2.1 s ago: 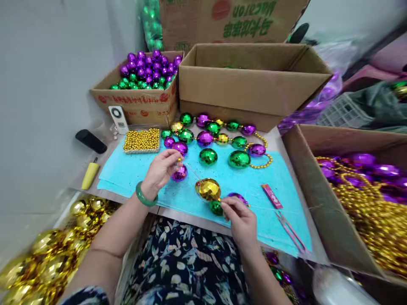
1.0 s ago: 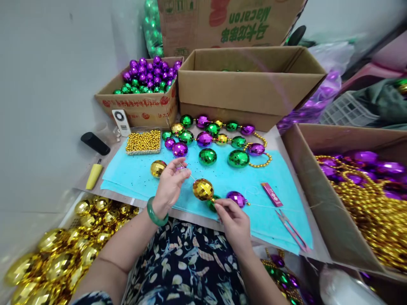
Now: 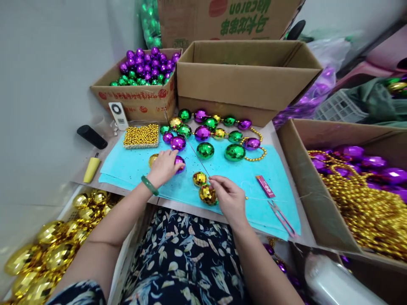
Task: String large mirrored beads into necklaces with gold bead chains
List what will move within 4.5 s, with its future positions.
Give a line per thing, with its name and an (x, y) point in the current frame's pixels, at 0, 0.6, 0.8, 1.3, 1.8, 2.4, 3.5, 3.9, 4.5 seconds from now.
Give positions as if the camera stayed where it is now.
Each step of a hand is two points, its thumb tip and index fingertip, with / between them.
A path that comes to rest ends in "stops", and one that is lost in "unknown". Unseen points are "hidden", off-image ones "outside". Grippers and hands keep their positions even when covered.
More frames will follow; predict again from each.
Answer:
large purple mirrored bead: (179, 164) (168, 147) (164, 146) (161, 147) (177, 156) (180, 159) (177, 165) (167, 164) (156, 162)
long thin beading needle: (200, 162) (191, 179) (191, 173) (191, 174) (199, 177) (201, 179) (201, 184) (195, 182) (188, 179)
left hand: (186, 164)/(182, 154) (162, 140)/(166, 140) (159, 140)/(164, 140) (159, 142)/(160, 141) (187, 162)/(170, 150) (192, 169)/(171, 153) (188, 179)/(174, 155) (178, 176)/(165, 155) (167, 172)/(155, 153)
right hand: (211, 180)/(209, 179) (206, 188)/(203, 188) (205, 188)/(202, 187) (205, 187)/(202, 187) (206, 186)/(203, 185) (207, 186)/(205, 186) (204, 187)/(203, 188) (199, 186)/(198, 186) (191, 182)/(191, 183)

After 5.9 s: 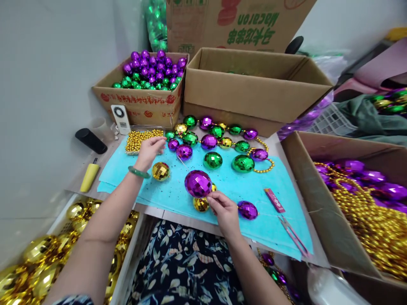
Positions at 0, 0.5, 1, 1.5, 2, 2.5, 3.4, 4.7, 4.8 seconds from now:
large purple mirrored bead: (198, 184) (195, 187) (193, 189) (195, 190) (195, 191) (190, 198) (193, 197) (191, 176) (193, 173)
large gold mirrored bead: (201, 203) (201, 203) (201, 203) (201, 203) (201, 203) hidden hidden (210, 187) (211, 174)
strand with green and purple beads: (242, 208) (242, 208) (242, 208) (242, 208) (242, 208) (242, 208) (242, 208) (247, 190) (245, 182)
long thin beading needle: (182, 164) (179, 170) (176, 172) (177, 173) (182, 176) (192, 186) (193, 176) (175, 195) (178, 186)
small gold spacer bead: hidden (168, 159) (166, 159) (168, 159) (185, 179) hidden hidden hidden hidden
left hand: (164, 142)/(167, 141) (167, 158)/(171, 154) (165, 159)/(168, 156) (166, 160)/(168, 157) (183, 173)/(183, 173) (184, 173)/(185, 172) (193, 176)/(189, 175) (175, 157)/(177, 157) (175, 158)/(177, 158)
right hand: (208, 197)/(207, 199) (206, 201)/(205, 202) (205, 203)/(204, 204) (206, 204)/(205, 205) (201, 200)/(204, 191) (192, 191)/(187, 188) (202, 199)/(198, 188) (271, 191)/(263, 187) (273, 186)/(266, 184)

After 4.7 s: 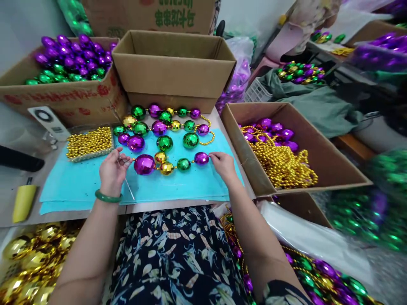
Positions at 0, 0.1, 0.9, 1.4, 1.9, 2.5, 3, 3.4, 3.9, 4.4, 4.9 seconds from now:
large purple mirrored bead: (144, 164) (147, 161) (148, 155) (151, 157) (150, 155) (146, 164) stops
large green mirrored bead: (165, 143) (165, 143) (165, 143) (165, 143) (165, 143) (172, 138) (152, 153) (126, 158) (103, 168) (118, 171) (112, 174)
large gold mirrored bead: (167, 169) (166, 158) (166, 154) stops
long thin beading needle: (128, 186) (131, 177) (157, 161) (191, 167) (258, 179) (205, 177) (183, 172) (164, 181) (148, 192) stops
left hand: (119, 150)/(122, 150) (121, 151)/(124, 150) (152, 165)/(155, 163) (156, 164)/(149, 151) (144, 165)/(146, 148) (176, 144)/(170, 131) (156, 167)/(148, 141) (112, 156)/(129, 153) (83, 169)/(105, 161) (99, 172)/(117, 165) (95, 178)/(109, 168)
right hand: (212, 157)/(207, 156) (213, 153)/(209, 152) (164, 160)/(158, 162) (163, 173)/(159, 175) (290, 179)/(274, 169) (203, 186)/(199, 185) (199, 186)/(195, 186) (184, 194)/(179, 195) (173, 204)/(168, 205) stops

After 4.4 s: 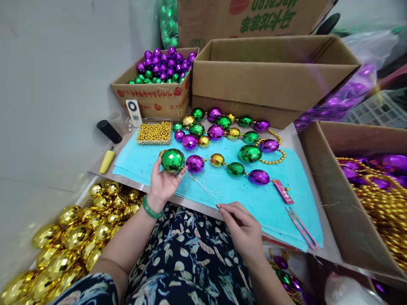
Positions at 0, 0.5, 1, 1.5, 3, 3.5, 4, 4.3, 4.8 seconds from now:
large green mirrored bead: (173, 161) (170, 162) (193, 176) (199, 182) (197, 176) (197, 174) (193, 170) (183, 161) (180, 167)
long thin beading needle: (202, 186) (199, 187) (211, 195) (215, 199) (212, 197) (213, 196) (211, 193) (204, 186) (194, 177)
left hand: (161, 156)/(175, 155) (161, 159)/(170, 156) (188, 180)/(185, 164) (195, 194)/(193, 166) (197, 184)/(188, 165) (196, 179)/(191, 160) (194, 177)/(189, 157) (178, 160)/(183, 154) (170, 161)/(184, 165)
right hand: (221, 209)/(216, 208) (221, 209)/(215, 208) (219, 205)/(214, 204) (218, 205)/(214, 203) (217, 204)/(214, 203) (219, 204)/(217, 203) (218, 203)/(215, 203) (213, 198)/(214, 195) (198, 182)/(190, 177)

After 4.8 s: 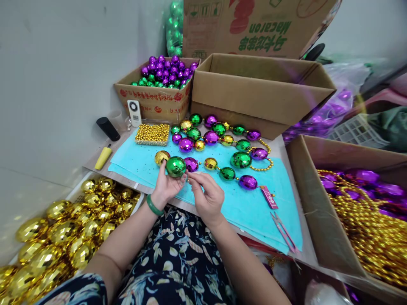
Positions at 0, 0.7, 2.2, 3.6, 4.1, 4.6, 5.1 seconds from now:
large green mirrored bead: (176, 167) (172, 172) stops
right hand: (192, 180)/(185, 175) (181, 195)/(168, 189) (175, 190)/(169, 186) (176, 183)/(171, 180) (178, 184)/(173, 181) (176, 184)/(170, 182) (175, 183)/(170, 181)

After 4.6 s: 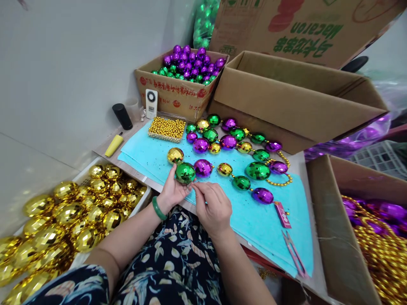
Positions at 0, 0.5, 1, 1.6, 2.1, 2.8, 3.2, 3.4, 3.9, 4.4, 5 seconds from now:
large green mirrored bead: (185, 174) (185, 174) (197, 176) (197, 192) (195, 194) (199, 199) (207, 197) (202, 188) (190, 169) stops
long thin beading needle: hidden hidden (204, 187) (193, 169) (197, 162) (212, 158) (232, 132) (278, 133) (241, 157) (215, 175) (207, 171)
left hand: (177, 165)/(190, 171) (176, 164)/(190, 171) (189, 164)/(192, 164) (191, 156)/(192, 159) (186, 150)/(189, 154) (206, 145)/(209, 149) (210, 208)/(214, 187) (198, 178)/(207, 173) (175, 131)/(176, 132) (185, 132)/(188, 132) (190, 145)/(192, 140)
right hand: (196, 188)/(190, 185) (194, 187)/(189, 184) (210, 188)/(207, 187) (201, 180)/(197, 180) (206, 172)/(206, 174) (219, 168)/(216, 168) (245, 158)/(242, 159) (283, 170)/(282, 169) (236, 193)/(233, 193) (228, 193)/(223, 193) (222, 194)/(218, 193)

